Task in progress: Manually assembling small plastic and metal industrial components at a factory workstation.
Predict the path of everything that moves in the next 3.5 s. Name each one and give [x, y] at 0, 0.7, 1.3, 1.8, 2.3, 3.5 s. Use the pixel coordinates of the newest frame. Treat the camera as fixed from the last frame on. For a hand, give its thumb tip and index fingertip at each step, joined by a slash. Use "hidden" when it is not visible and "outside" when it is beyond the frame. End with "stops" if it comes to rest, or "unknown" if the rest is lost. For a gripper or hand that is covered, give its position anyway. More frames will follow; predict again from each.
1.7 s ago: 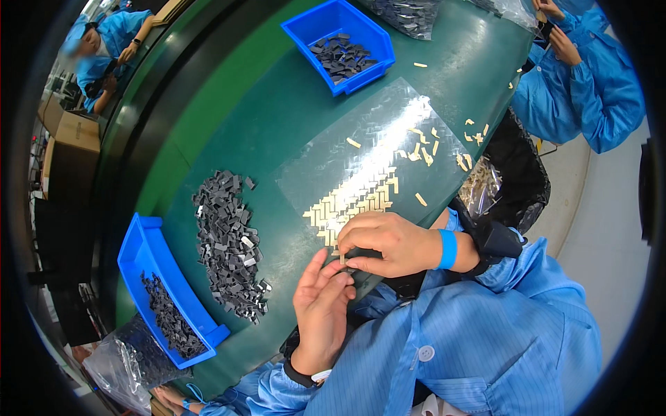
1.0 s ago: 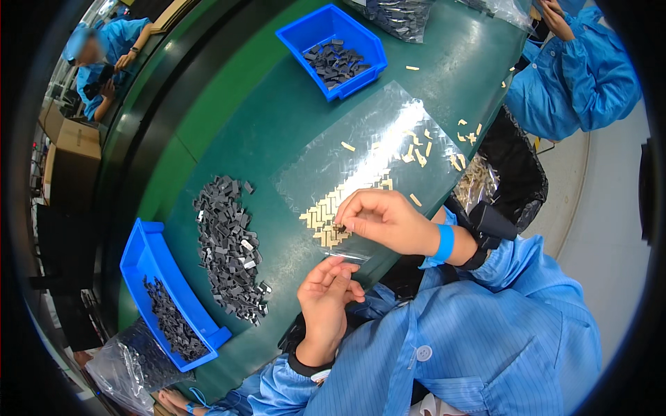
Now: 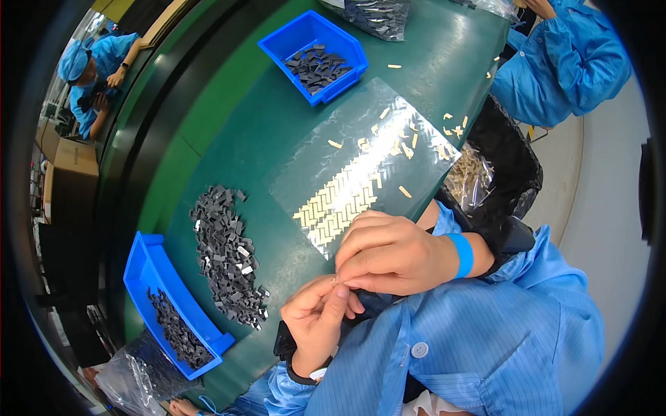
left hand: [339, 286]/[346, 274] [340, 285]/[343, 276] [334, 278]/[335, 263] [334, 281]/[335, 269] [332, 282]/[335, 271] [336, 282]/[340, 275]
right hand: [352, 285]/[345, 278] [378, 194]/[379, 188] [349, 272]/[347, 265] [346, 277]/[337, 269] [347, 280]/[340, 271] [347, 269]/[351, 265]

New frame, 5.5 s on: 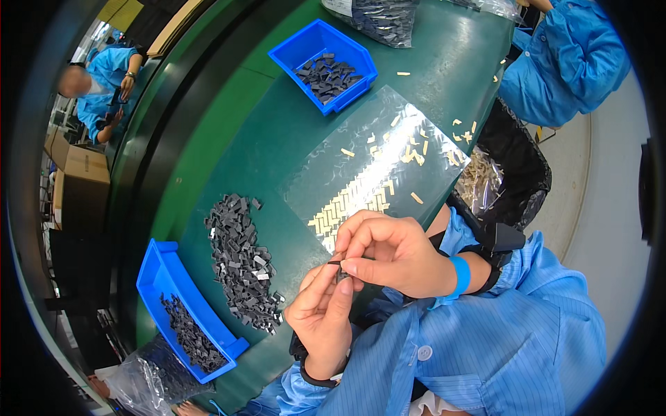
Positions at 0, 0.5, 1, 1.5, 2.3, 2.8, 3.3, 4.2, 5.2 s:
small dark gray plastic piece: [342, 276] [342, 276] [336, 276] [354, 285] [353, 283] hidden hidden hidden hidden
left hand: [346, 286]/[333, 260] [345, 288]/[335, 261] [341, 286]/[314, 251] [354, 294]/[326, 251] [353, 295]/[343, 264] [254, 324]/[254, 299] [199, 328]/[172, 314] [338, 254]/[326, 220] [346, 309]/[360, 308]
right hand: [350, 269]/[350, 267] [350, 271]/[352, 268] [350, 273]/[350, 260] [359, 280]/[359, 284] [356, 280]/[371, 290] [374, 277]/[395, 248] [361, 250]/[366, 237] [344, 249]/[337, 238] [374, 299]/[361, 296]

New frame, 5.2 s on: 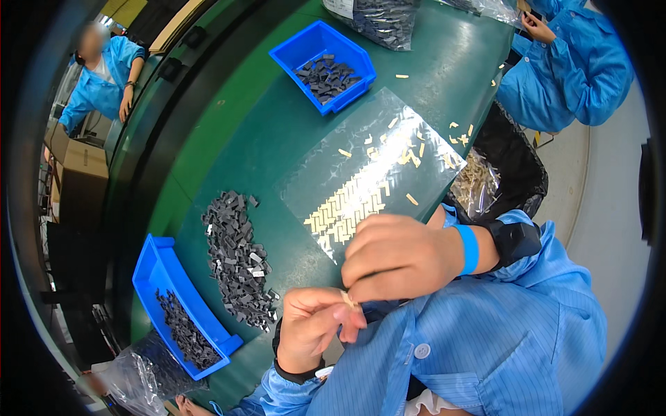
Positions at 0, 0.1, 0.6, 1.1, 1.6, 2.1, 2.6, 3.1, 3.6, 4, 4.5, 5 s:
black adhesive strip with yellow backing: [349, 300] [341, 286] [350, 280] [340, 272] [332, 271] [338, 270] [326, 277] [350, 276] [341, 230] [341, 238] [325, 230] [328, 239]
small dark gray plastic piece: hidden hidden hidden hidden hidden hidden hidden hidden hidden hidden [259, 262] [336, 291]
left hand: [340, 307]/[354, 306] [344, 297]/[355, 294] [350, 288]/[353, 280] [342, 280]/[358, 273] [330, 280]/[327, 267] [331, 279]/[335, 269] [333, 287]/[330, 284] [344, 283]/[339, 270] [259, 253]/[251, 242] [256, 253]/[249, 243] [255, 268]/[250, 259] [327, 296]/[328, 278]
right hand: [368, 297]/[356, 294] [366, 293]/[356, 286] [362, 259]/[363, 253] [359, 275]/[355, 267] [354, 275]/[352, 268] [356, 263]/[351, 261] [358, 250]/[358, 249] [353, 270]/[355, 266] [356, 230]/[359, 228] [356, 238]/[358, 236] [341, 256]/[335, 234] [355, 290]/[344, 270]

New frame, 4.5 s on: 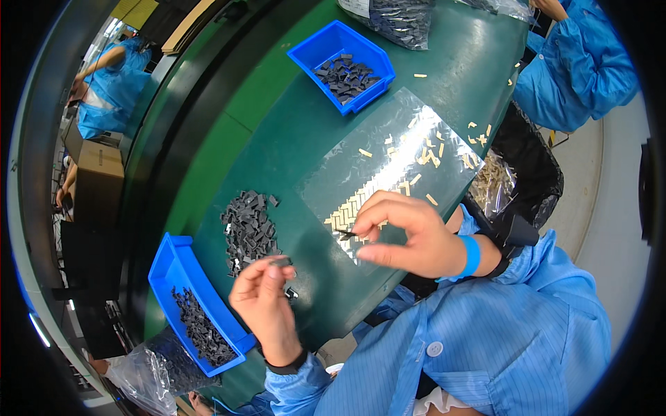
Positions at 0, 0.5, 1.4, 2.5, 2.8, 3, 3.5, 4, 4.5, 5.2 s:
black adhesive strip with yellow backing: [347, 233] [349, 242] [355, 259] [354, 261] [352, 262] [352, 264] [354, 260] stops
small dark gray plastic piece: [280, 263] [357, 292] [353, 271] [356, 273] [354, 271] stops
left hand: [276, 268]/[270, 260] [347, 297]/[349, 280] [350, 287]/[340, 262] [361, 284]/[345, 263] [348, 282]/[342, 262] [345, 282]/[343, 265] [363, 283]/[350, 263] [354, 279]/[344, 261] [361, 282]/[346, 263] [345, 277]/[348, 261]
right hand: [362, 258]/[357, 236] [375, 292]/[365, 273] [371, 275]/[366, 260] [367, 272]/[374, 267] [364, 274]/[370, 270] [363, 275]/[372, 269] [369, 270]/[374, 265] [366, 270]/[368, 266] [366, 271]/[371, 265] [364, 270]/[374, 265]

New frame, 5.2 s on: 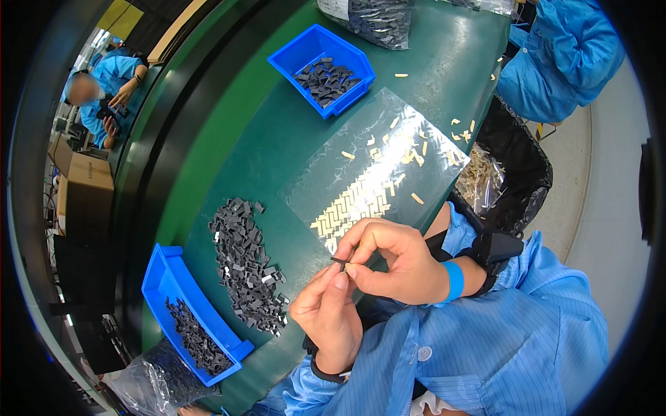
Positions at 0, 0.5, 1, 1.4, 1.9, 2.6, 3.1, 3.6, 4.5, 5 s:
small dark gray plastic piece: [342, 268] [342, 267] [343, 267] [344, 266] [343, 276] [350, 280] [354, 283] hidden hidden hidden
left hand: [332, 279]/[334, 263] [335, 280]/[334, 266] [335, 278]/[334, 267] [339, 279]/[335, 261] [348, 290]/[331, 270] [368, 296]/[352, 265] [340, 293]/[349, 274] [171, 357]/[164, 353] [348, 251]/[338, 217] [347, 262]/[335, 225]

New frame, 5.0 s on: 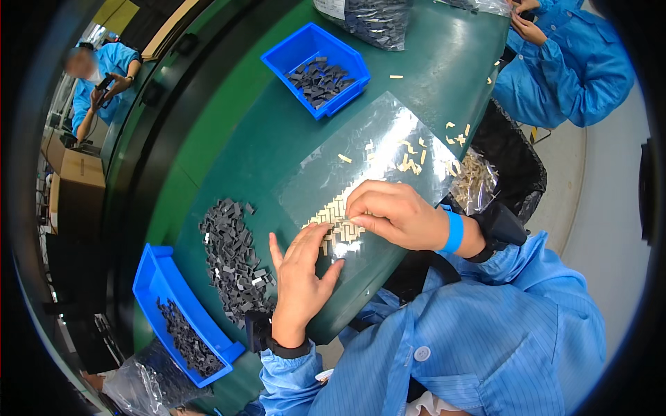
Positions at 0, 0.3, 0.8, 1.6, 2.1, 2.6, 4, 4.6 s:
black adhesive strip with yellow backing: [349, 220] [347, 288] [344, 283] [345, 273] [340, 276] [341, 275] [343, 223] [335, 235]
left hand: [339, 264]/[327, 226] [335, 291]/[350, 269] [353, 294]/[357, 283] [343, 280]/[361, 276] [335, 286]/[331, 273] [331, 286]/[343, 278] [269, 293]/[253, 283] [264, 279]/[259, 269]
right hand: [357, 224]/[355, 216] [371, 288]/[361, 282] [363, 293]/[358, 280] [370, 266]/[362, 252] [355, 273]/[353, 269] [352, 282]/[350, 276] [361, 220]/[364, 221] [352, 238]/[353, 237]

